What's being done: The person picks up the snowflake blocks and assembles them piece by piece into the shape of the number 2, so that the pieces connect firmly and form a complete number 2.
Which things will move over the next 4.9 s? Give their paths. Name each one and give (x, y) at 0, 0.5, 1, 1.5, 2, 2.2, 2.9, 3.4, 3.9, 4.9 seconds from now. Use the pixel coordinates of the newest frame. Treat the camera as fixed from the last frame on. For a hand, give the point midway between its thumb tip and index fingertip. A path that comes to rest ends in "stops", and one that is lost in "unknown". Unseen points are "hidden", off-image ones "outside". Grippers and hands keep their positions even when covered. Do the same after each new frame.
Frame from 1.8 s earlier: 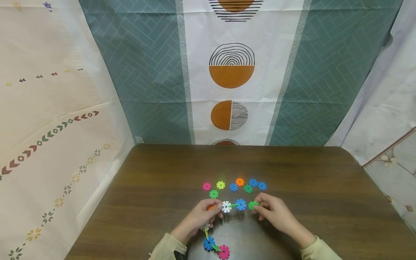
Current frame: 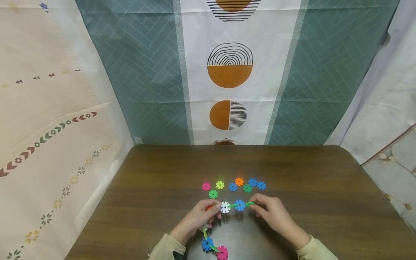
multicolored snowflake block chain: (225, 207) (225, 208) (225, 209) (225, 208) (223, 208) (223, 208) (218, 208) (218, 211) stops
light green snowflake block: (249, 204) (248, 206) (248, 206) (247, 207) (246, 207) (245, 207) (241, 208) (238, 207) stops
dark green snowflake block: (248, 188) (248, 188) (248, 188) (248, 188) (248, 188) (248, 188) (248, 188) (248, 188) (248, 189) (250, 204)
left hand: (221, 208) (220, 210) (221, 210) (221, 209) (221, 211) (222, 212) (225, 210) (231, 211) stops
right hand: (248, 208) (248, 209) (247, 210) (245, 210) (243, 210) (243, 210) (239, 211) (236, 211) (245, 192) (249, 204)

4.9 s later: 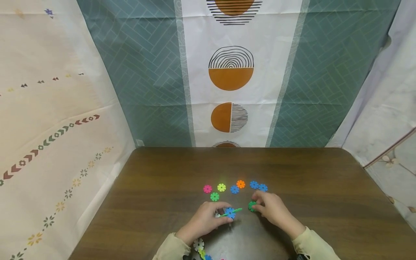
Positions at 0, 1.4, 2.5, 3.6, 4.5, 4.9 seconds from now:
dark green snowflake block: (252, 207) (245, 212) (245, 216) (244, 209) stops
right hand: (251, 206) (242, 209) (241, 213) (241, 208) stops

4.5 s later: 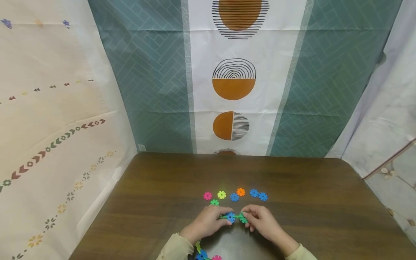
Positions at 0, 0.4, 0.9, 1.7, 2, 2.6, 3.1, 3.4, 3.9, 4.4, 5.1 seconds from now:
multicolored snowflake block chain: (223, 217) (222, 217) (222, 217) (227, 218) (214, 217) (214, 214) (212, 209) (211, 206) (206, 203) (207, 201) (209, 191)
light green snowflake block: (237, 217) (237, 217) (236, 217) (236, 217) (234, 218) (234, 218) (232, 221) (230, 222) (224, 219) (223, 218) (223, 209)
dark green snowflake block: (243, 217) (243, 218) (243, 218) (242, 219) (242, 220) (241, 221) (237, 225) (235, 227) (230, 224) (227, 224) (227, 214)
left hand: (232, 219) (232, 219) (231, 218) (227, 214) (239, 237) (236, 224) (230, 221) (228, 222) (222, 218) (221, 219) (221, 211)
right hand: (240, 216) (240, 216) (240, 216) (240, 217) (239, 218) (239, 219) (237, 226) (235, 229) (245, 215) (260, 196) (263, 203)

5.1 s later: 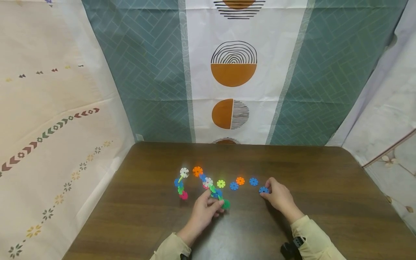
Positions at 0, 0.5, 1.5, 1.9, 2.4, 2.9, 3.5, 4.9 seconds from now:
multicolored snowflake block chain: (208, 182) (209, 178) (216, 181) (219, 183) (217, 182) stops
blue snowflake block: (264, 191) (248, 196) (235, 199) (234, 200) (233, 200) (233, 200) stops
right hand: (262, 192) (246, 195) (233, 196) (234, 198) (230, 197) (229, 198) stops

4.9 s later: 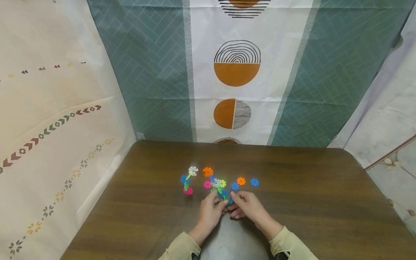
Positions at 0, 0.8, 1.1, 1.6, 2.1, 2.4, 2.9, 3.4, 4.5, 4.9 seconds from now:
blue snowflake block: (255, 183) (255, 183) (255, 183) (255, 183) (254, 182) (255, 184) (256, 188) (246, 192) (234, 196) (234, 197)
right hand: (228, 199) (229, 199) (228, 199) (238, 194) (251, 181) (252, 184) (254, 188) (244, 191) (232, 193) (230, 193)

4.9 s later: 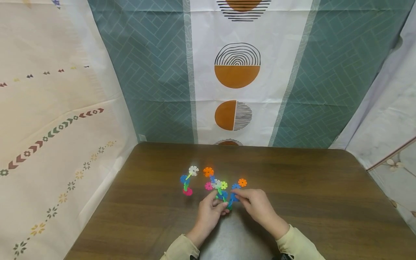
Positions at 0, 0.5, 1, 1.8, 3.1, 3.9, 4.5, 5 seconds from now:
blue snowflake block: (236, 186) (236, 186) (236, 186) (240, 194) (241, 190) (239, 190) (236, 191) (235, 194)
right hand: (232, 195) (232, 195) (236, 190) (238, 194) (239, 187) (236, 190) (235, 186) (234, 192)

